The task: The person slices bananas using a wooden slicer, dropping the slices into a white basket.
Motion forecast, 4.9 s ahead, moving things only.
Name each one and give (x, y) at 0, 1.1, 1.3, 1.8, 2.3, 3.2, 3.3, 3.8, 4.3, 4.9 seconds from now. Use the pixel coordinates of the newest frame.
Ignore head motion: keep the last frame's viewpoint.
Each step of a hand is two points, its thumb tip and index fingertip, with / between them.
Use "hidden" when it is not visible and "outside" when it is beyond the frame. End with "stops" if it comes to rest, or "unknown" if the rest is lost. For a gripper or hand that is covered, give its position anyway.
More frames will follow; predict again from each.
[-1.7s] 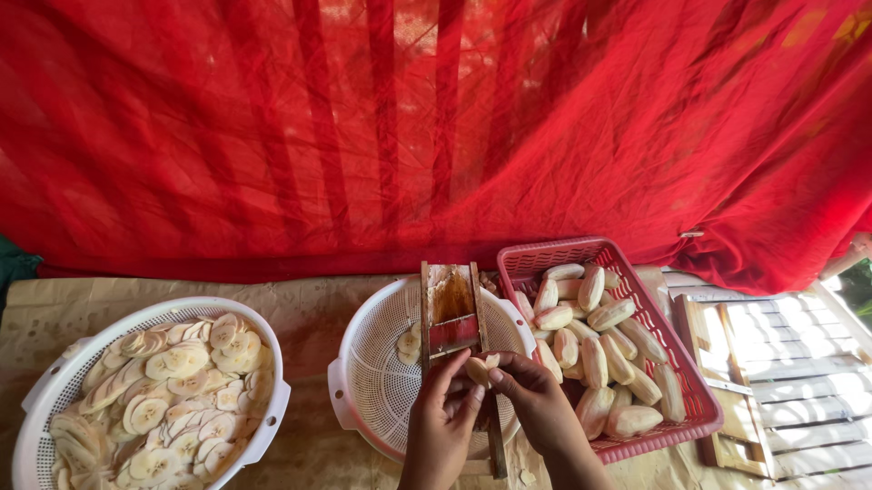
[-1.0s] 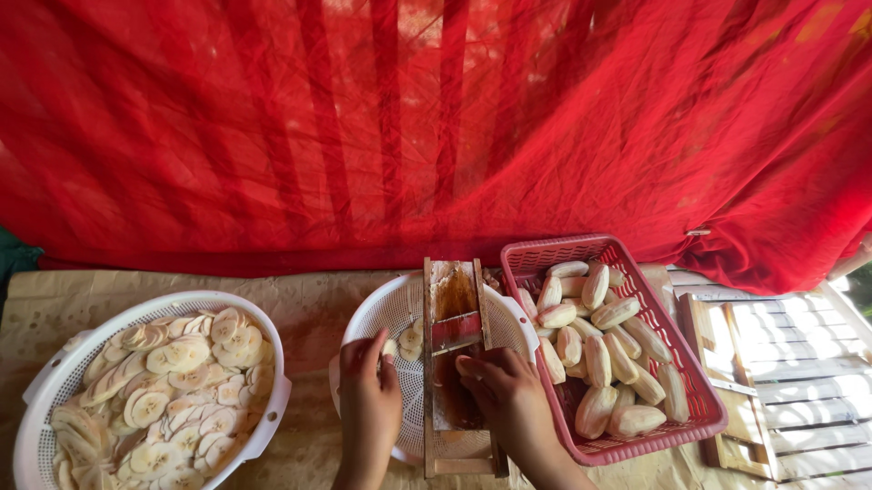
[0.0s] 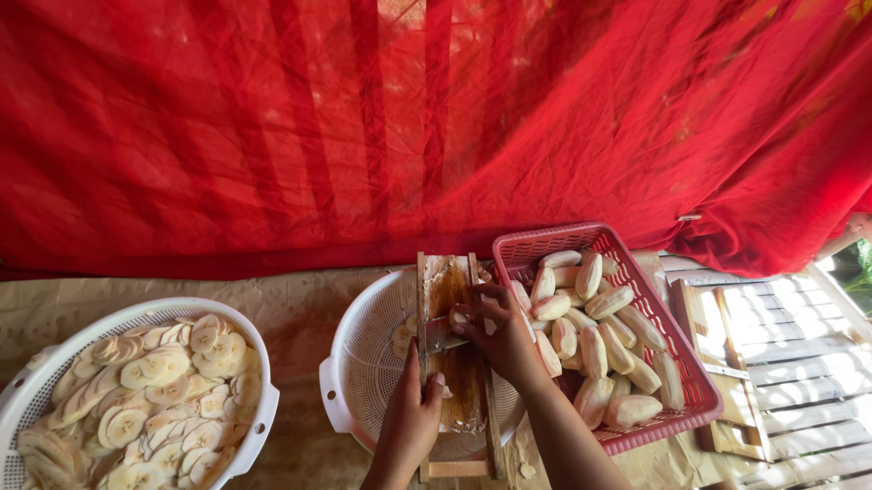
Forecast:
wooden slicer: (454, 362) (453, 364) (453, 365) (452, 365) (456, 369) (453, 364) (451, 361) (449, 365) (449, 364) (352, 321)
small banana piece: (459, 320) (464, 339) (462, 327) (460, 331) (467, 356) (460, 348) (456, 344) (460, 354) hidden hidden
left hand: (440, 377)/(411, 341) (441, 378)/(413, 338) (440, 379)/(411, 338) (439, 375)/(410, 335) (440, 376)/(412, 337) (440, 377)/(411, 337) (437, 374)/(408, 337) (436, 379)/(407, 341) (435, 379)/(406, 341) (315, 338)/(312, 302)
right hand: (457, 328)/(458, 305) (464, 343)/(465, 322) (462, 330)/(463, 310) (463, 333)/(465, 317) (463, 358)/(469, 345) (456, 350)/(460, 339) (454, 345)/(459, 337) (460, 355)/(465, 347) (454, 305)/(462, 300) (470, 273)/(476, 260)

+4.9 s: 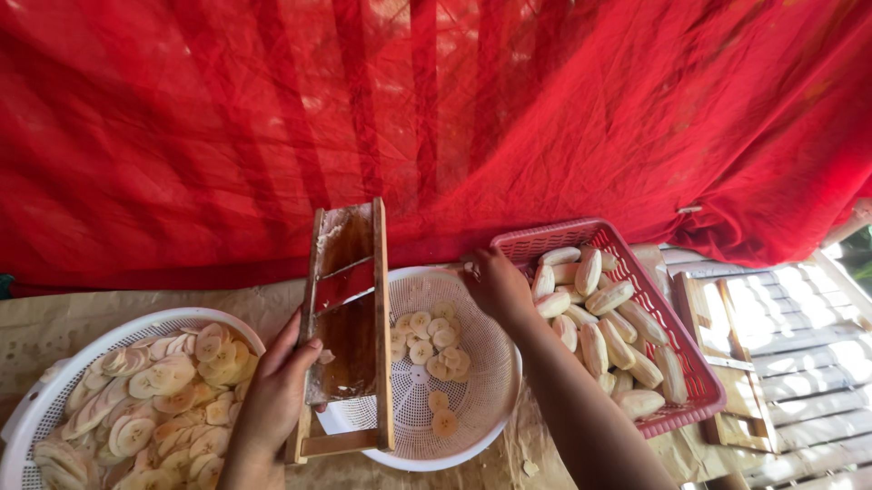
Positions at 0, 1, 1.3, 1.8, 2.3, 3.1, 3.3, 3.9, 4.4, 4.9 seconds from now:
wooden slicer: (346, 327) (450, 365) (451, 367) (452, 360) (448, 362) (449, 362) (450, 364) (452, 368) (455, 361) (458, 361)
peeled banana: (564, 333) (584, 323) (590, 319) (477, 410) (451, 318) (466, 402) (450, 299) (452, 326) (469, 380) (475, 406)
white plastic colander: (420, 365) (441, 371) stops
left hand: (313, 344)/(311, 309) (429, 384)/(409, 344) (432, 382)/(410, 343) (436, 385)/(405, 350) (435, 381)/(407, 344) (435, 367)/(428, 358) (438, 367)/(432, 359) (441, 364)/(413, 330) (439, 369)/(417, 336) (440, 367)/(419, 335)
right hand: (467, 275)/(472, 262) (564, 357)/(546, 322) (600, 316)/(586, 301) (481, 434)/(471, 396) (451, 331)/(450, 298) (468, 419)/(466, 374) (449, 319)/(453, 293) (456, 354)/(452, 312) (474, 409)/(465, 360) (476, 435)/(476, 377)

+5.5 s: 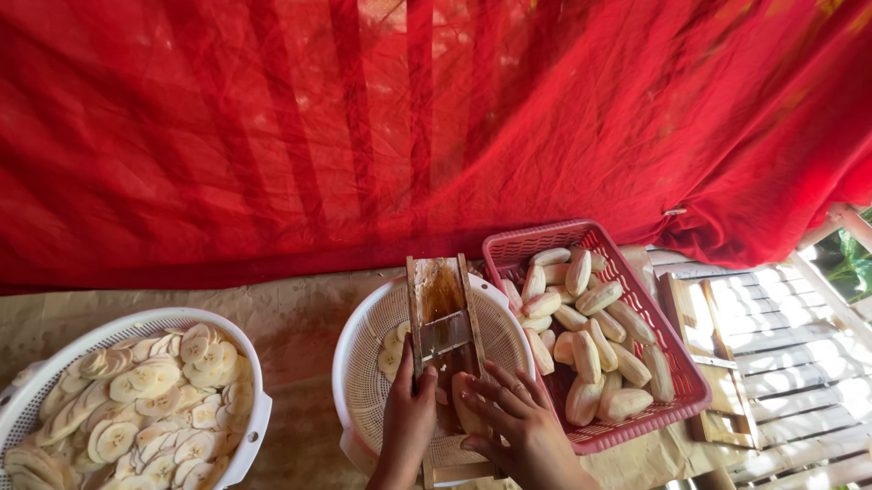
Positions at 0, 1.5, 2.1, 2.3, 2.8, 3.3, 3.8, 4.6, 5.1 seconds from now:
peeled banana: (466, 402) (452, 290) (448, 293) (463, 397) (462, 350) (454, 301) (456, 297) (457, 300) (460, 382)
right hand: (471, 435)/(466, 385) (454, 307)/(451, 272) (448, 312)/(443, 274) (471, 427)/(459, 379) (465, 369)/(455, 329) (455, 327)/(450, 291) (454, 315)/(452, 281) (454, 318)/(449, 283) (458, 406)/(452, 357)

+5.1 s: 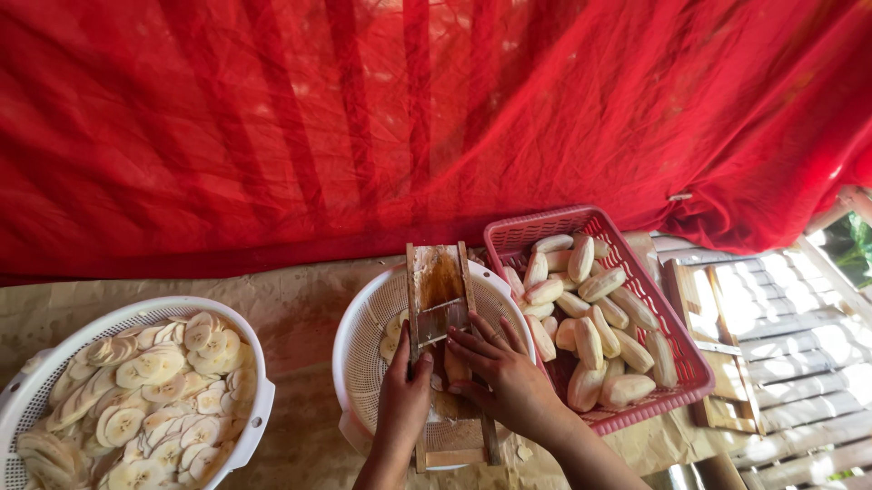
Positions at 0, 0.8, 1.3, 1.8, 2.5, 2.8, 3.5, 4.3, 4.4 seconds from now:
peeled banana: (458, 365) (452, 313) (457, 381) (455, 288) (457, 300) (455, 378) stops
right hand: (455, 389)/(450, 341) (457, 334)/(446, 299) (458, 416)/(444, 382) (453, 302)/(447, 276) (452, 310)/(445, 282) (456, 403)/(444, 373) (458, 391)/(447, 365) (453, 397)/(445, 373) (452, 400)/(444, 376)

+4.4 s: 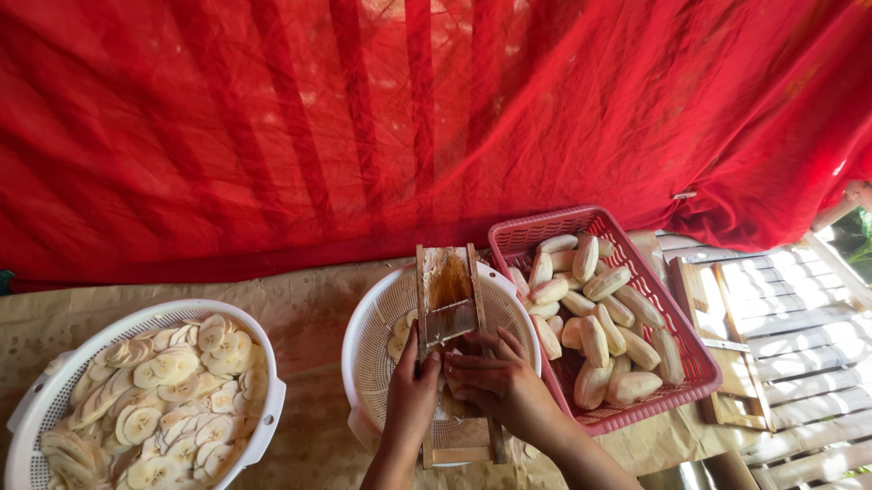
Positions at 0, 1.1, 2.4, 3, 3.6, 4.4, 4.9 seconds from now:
peeled banana: (459, 370) (459, 356) (460, 348) (454, 317) (462, 327) (460, 321) (463, 334)
right hand: (458, 397)/(450, 373) (458, 365)/(449, 347) (454, 357)/(447, 340) (452, 323)/(451, 305) (459, 329)/(460, 313) (458, 320)/(460, 313) (461, 339)/(464, 333)

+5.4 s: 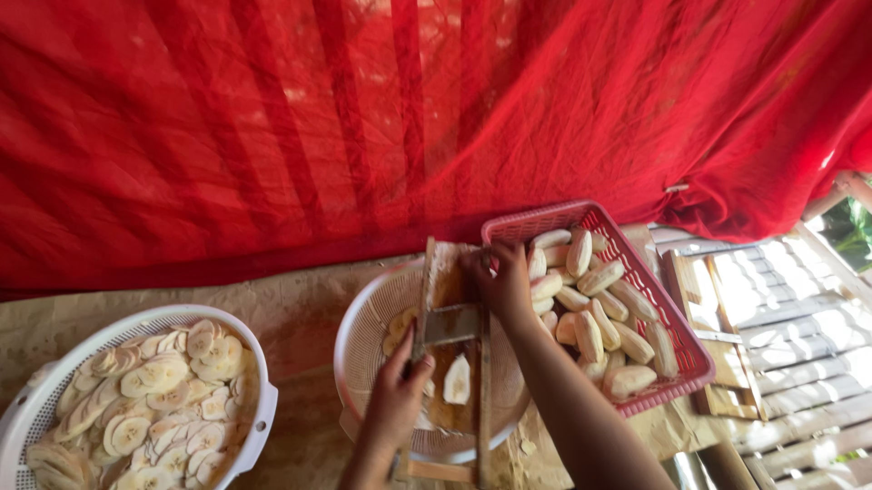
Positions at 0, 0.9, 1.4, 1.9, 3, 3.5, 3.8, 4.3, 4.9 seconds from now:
wooden slicer: (448, 357) (422, 281) (407, 264) (436, 328) (415, 297) (439, 343) (431, 338) (448, 359) (434, 340)
peeled banana: (589, 336) (589, 336) (589, 336) (583, 328) (472, 388) (475, 333) (457, 373) (476, 391) (456, 360)
left hand: (428, 366)/(417, 331) (407, 298)/(381, 250) (400, 295)/(369, 255) (419, 335)/(397, 303) (397, 324)/(388, 301) (416, 346)/(419, 334) (421, 350)/(420, 344) (434, 370)/(420, 347) (418, 339)/(403, 316)
right hand: (468, 262)/(476, 259) (430, 341)/(421, 287) (447, 404)/(447, 392) (579, 343)/(587, 310) (467, 403)/(453, 374) (473, 356)/(478, 304) (453, 394)/(440, 349) (473, 414)/(478, 361) (447, 388)/(447, 339)

